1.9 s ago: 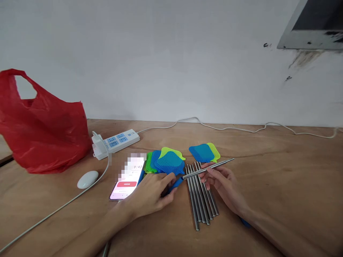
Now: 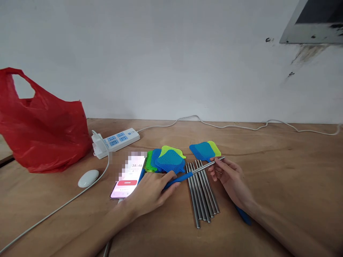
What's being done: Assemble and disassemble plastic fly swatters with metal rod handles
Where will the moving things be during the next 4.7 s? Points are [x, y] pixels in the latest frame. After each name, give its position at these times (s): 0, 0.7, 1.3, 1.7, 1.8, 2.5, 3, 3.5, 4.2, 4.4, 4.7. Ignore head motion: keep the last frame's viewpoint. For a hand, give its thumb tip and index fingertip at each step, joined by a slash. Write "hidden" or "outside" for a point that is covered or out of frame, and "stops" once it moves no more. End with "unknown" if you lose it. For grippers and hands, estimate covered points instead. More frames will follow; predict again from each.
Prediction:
metal rod: [206, 166] [211, 166] [205, 168] [201, 176] [201, 176] [199, 180] [200, 179] [199, 180] stops
blue handle grip: [179, 180] [194, 193] [232, 203] [236, 209] [236, 209] [239, 211] [239, 210] [239, 211] [240, 213] stops
left hand: [177, 184]/[175, 183] [177, 178]/[176, 179] [174, 176]/[171, 166] [174, 176]/[167, 168] [174, 176]/[168, 167] [173, 172]/[169, 164] [173, 172]/[169, 163] [166, 163]/[162, 152] [164, 164]/[161, 153] stops
right hand: [215, 159]/[210, 162] [212, 162]/[206, 170] [204, 166]/[197, 168] [199, 174]/[195, 172] [199, 175]/[196, 173] [198, 181]/[196, 179] [198, 181]/[196, 179] [197, 183]/[195, 180] [197, 184]/[196, 182] stops

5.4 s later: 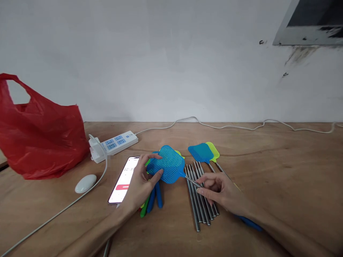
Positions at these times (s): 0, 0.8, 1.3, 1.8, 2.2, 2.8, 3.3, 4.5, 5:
blue fly swatter head: [168, 165] [166, 166] [166, 164] [166, 166] [166, 166] [169, 169] [192, 143] [224, 141] [218, 154]
metal rod: [199, 186] [200, 187] [202, 186] [201, 186] [201, 188] [203, 190] [212, 172] [205, 172] [193, 185]
blue handle grip: [244, 219] [242, 216] [246, 222] [245, 220] [245, 218] [247, 221] [240, 212] [186, 202] [164, 221]
left hand: [163, 167]/[161, 159] [166, 165]/[159, 148] [163, 163]/[159, 147] [166, 165]/[163, 152] [166, 165]/[163, 151] [170, 169]/[163, 152] [163, 160]/[164, 152] [185, 192]/[187, 200] [188, 196]/[181, 209]
right hand: [196, 190]/[196, 189] [198, 188]/[190, 189] [200, 190]/[191, 183] [199, 191]/[191, 186] [200, 189]/[190, 190] [198, 186]/[201, 208] [205, 167]/[205, 173] [212, 161]/[208, 161] [204, 175]/[199, 173]

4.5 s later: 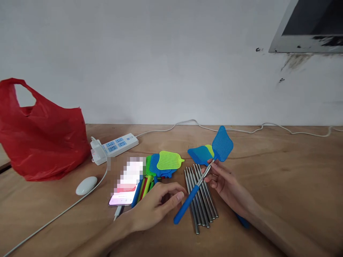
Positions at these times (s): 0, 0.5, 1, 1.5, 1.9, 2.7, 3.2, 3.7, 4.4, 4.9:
blue fly swatter head: [222, 144] [218, 157] [228, 149] [228, 148] [234, 151] [237, 162] [248, 150] [217, 143] [211, 145] [211, 146]
metal rod: [205, 175] [193, 187] [197, 183] [196, 184] [196, 177] [195, 180] [212, 175] [226, 177] [227, 181] [229, 182]
blue handle grip: [186, 205] [165, 222] [161, 222] [163, 227] [173, 195] [183, 198] [211, 202] [265, 227] [271, 233] [269, 230]
left hand: [185, 194]/[187, 203] [188, 198]/[181, 211] [188, 198]/[176, 212] [188, 199]/[178, 214] [183, 191]/[178, 202] [182, 192]/[179, 201] [182, 188]/[184, 194] [180, 188]/[179, 196] stops
right hand: [211, 164]/[207, 164] [204, 177]/[199, 175] [212, 167]/[211, 167] [213, 166]/[209, 167] [220, 156]/[219, 159] [211, 169]/[207, 175] [220, 161]/[216, 170] [220, 156]/[211, 163] [217, 159]/[214, 171] [216, 158]/[212, 165]

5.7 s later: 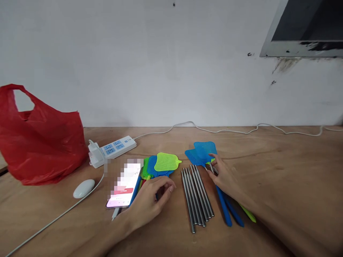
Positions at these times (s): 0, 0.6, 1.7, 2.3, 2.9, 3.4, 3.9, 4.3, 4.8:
blue fly swatter head: [205, 151] [197, 155] stops
metal rod: [214, 177] hidden [208, 172] stops
blue handle grip: [224, 207] [238, 220] stops
lime green fly swatter head: [167, 162] [167, 162] [169, 172] [166, 177] [163, 168] [161, 166] [159, 164] [159, 161] [156, 160]
metal rod: [188, 201] [188, 201] [189, 203] [191, 208] [191, 206] [191, 188] [191, 188] [194, 184] [194, 186]
left hand: [174, 187]/[175, 193] [170, 180]/[170, 167] [169, 183]/[167, 177] [170, 188]/[164, 176] [167, 178]/[162, 169] [165, 174]/[160, 166] [164, 171]/[158, 165] [162, 170]/[157, 160] [156, 163]/[151, 149]
right hand: [210, 169]/[208, 156] [204, 174]/[199, 173] [188, 208]/[188, 210] [191, 203]/[193, 201] [193, 206]/[197, 207] [193, 193]/[193, 197] [192, 190]/[195, 202] [193, 184]/[197, 197] [193, 186]/[196, 200]

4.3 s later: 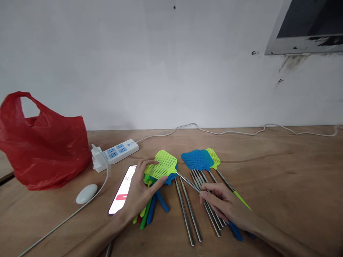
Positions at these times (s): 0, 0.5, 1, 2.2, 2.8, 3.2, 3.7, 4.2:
lime green fly swatter head: [162, 166] [158, 164] [158, 165] [169, 155] [168, 156] [173, 151] [178, 149] [196, 142]
metal rod: [198, 191] [199, 192] [199, 193] [202, 189] [201, 190] [204, 186] [208, 184] [211, 186]
lime green handle grip: [143, 211] [143, 211] [143, 211] [143, 211] [143, 213] [148, 206] [157, 201] [167, 199]
left hand: [165, 175]/[160, 165] [159, 167]/[153, 153] [158, 168]/[154, 155] [155, 173]/[150, 183] [158, 176]/[153, 183] [159, 177]/[148, 189] [163, 180]/[156, 184] [174, 192]/[173, 180]
right hand: [198, 191]/[203, 205] [197, 193]/[201, 207] [198, 193]/[201, 206] [199, 185]/[197, 199] [199, 186]/[197, 198] [201, 181]/[198, 195] [204, 176]/[200, 189] [205, 174]/[199, 175]

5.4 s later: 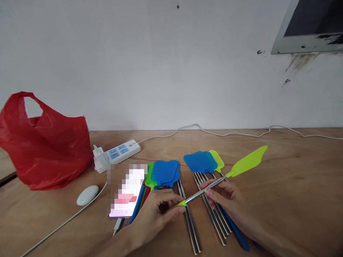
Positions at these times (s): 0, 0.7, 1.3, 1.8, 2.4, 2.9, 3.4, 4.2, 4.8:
lime green fly swatter head: [248, 161] [235, 165] [238, 176] [239, 168] [244, 162] [245, 163] [232, 178] [237, 169] [210, 161]
metal rod: [205, 190] [198, 189] [195, 199] [198, 197] [199, 192] [199, 190] [192, 198] [202, 190] [222, 187]
lime green handle grip: [180, 205] [175, 204] hidden hidden hidden [169, 209] [170, 212] [183, 205] [239, 224]
left hand: [187, 208]/[187, 209] [185, 205]/[181, 216] [189, 210]/[183, 224] [191, 209]/[178, 227] [187, 209]/[178, 225] [183, 205]/[173, 223] [185, 209]/[175, 226] [184, 209]/[174, 224] [170, 194]/[168, 202]
right hand: [206, 189]/[201, 188] [210, 183]/[200, 182] [208, 192]/[202, 189] [214, 183]/[212, 183] [221, 174]/[217, 176] [233, 162]/[223, 168] [216, 183]/[201, 189] [210, 185]/[202, 185] [221, 174]/[224, 179]

